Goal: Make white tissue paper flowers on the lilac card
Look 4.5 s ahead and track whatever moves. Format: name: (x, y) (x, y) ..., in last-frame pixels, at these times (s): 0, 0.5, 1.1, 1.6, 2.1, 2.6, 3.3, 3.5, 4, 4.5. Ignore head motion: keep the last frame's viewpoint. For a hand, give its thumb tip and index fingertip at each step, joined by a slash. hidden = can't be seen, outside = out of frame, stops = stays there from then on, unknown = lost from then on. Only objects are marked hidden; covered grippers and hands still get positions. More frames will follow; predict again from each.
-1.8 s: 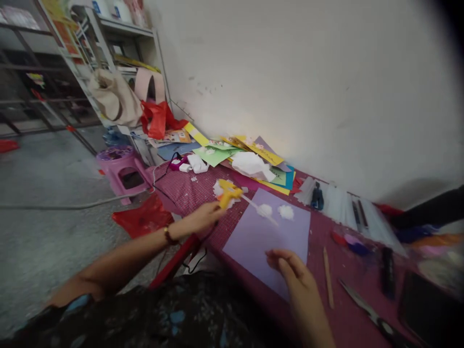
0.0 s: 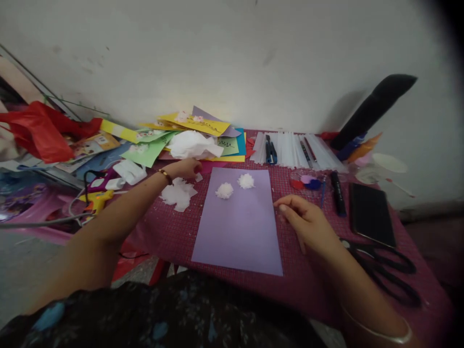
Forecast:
small white tissue paper piece: (199, 177) (236, 195) (240, 208) (232, 197) (240, 192) (249, 195) stops
pointed wooden stick tool: (295, 234) (295, 234) (295, 234) (297, 206) (286, 179) (283, 185) (302, 195) (317, 186) (310, 187) (305, 190)
left hand: (194, 177)/(198, 176) (239, 193)/(230, 193) (237, 206)/(235, 209) (227, 196)/(225, 200) (236, 192)/(233, 195) (243, 195)/(242, 197) (244, 196)/(244, 200) stops
right hand: (279, 208)/(274, 209) (269, 212)/(267, 200) (295, 230)/(298, 231) (308, 231)/(307, 231) (291, 192)/(286, 188) (301, 178)/(290, 180) (303, 176)/(294, 189) (295, 178)/(292, 188) (288, 186)/(298, 193) (280, 191)/(290, 193)

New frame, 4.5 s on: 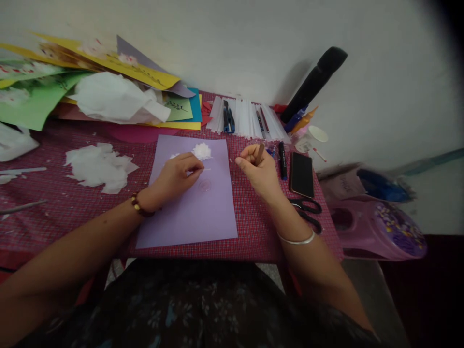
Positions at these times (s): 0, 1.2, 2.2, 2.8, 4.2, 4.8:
pointed wooden stick tool: (260, 155) (236, 172) (224, 185) (221, 192) (221, 197) (217, 205)
left hand: (200, 169)/(201, 174) (197, 171)/(201, 169) (203, 169)/(200, 178) (211, 193)/(210, 198) (204, 197)/(205, 202) (204, 205)/(204, 206)
right hand: (235, 159)/(246, 161) (227, 174)/(235, 177) (208, 185)/(226, 187) (205, 194)/(219, 192) (204, 198)/(224, 196) (202, 211)/(223, 201)

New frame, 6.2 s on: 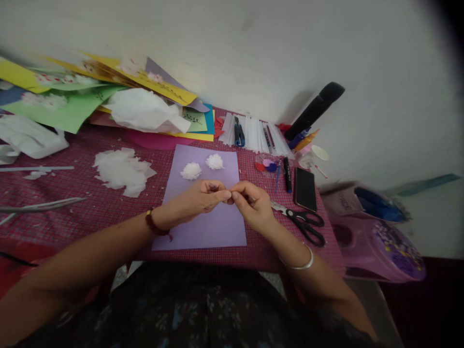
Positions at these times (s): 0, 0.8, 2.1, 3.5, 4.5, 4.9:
small white tissue paper piece: (231, 195) (216, 182) (217, 174) (217, 186) stops
pointed wooden stick tool: hidden hidden (252, 180) (243, 172) stops
left hand: (233, 192)/(223, 201) (219, 188)/(224, 176) (209, 173)/(210, 177) (212, 186)/(216, 189) (212, 185)/(219, 185) (212, 186)/(217, 189)
right hand: (231, 193)/(229, 198) (244, 184)/(245, 191) (243, 173)/(241, 179) (237, 170)/(232, 174) stops

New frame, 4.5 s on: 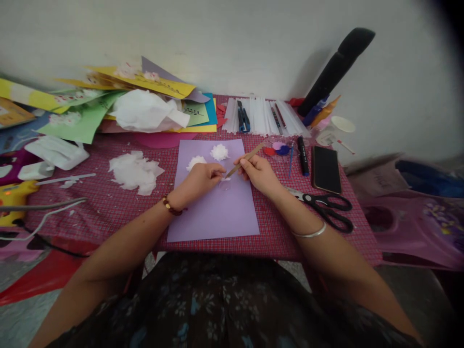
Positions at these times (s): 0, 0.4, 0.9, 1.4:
pointed wooden stick tool: (245, 159) (246, 158) (256, 156) (246, 161)
right hand: (238, 158)/(235, 164) (239, 160)/(235, 166) (248, 154)/(244, 162) (240, 162)/(236, 166)

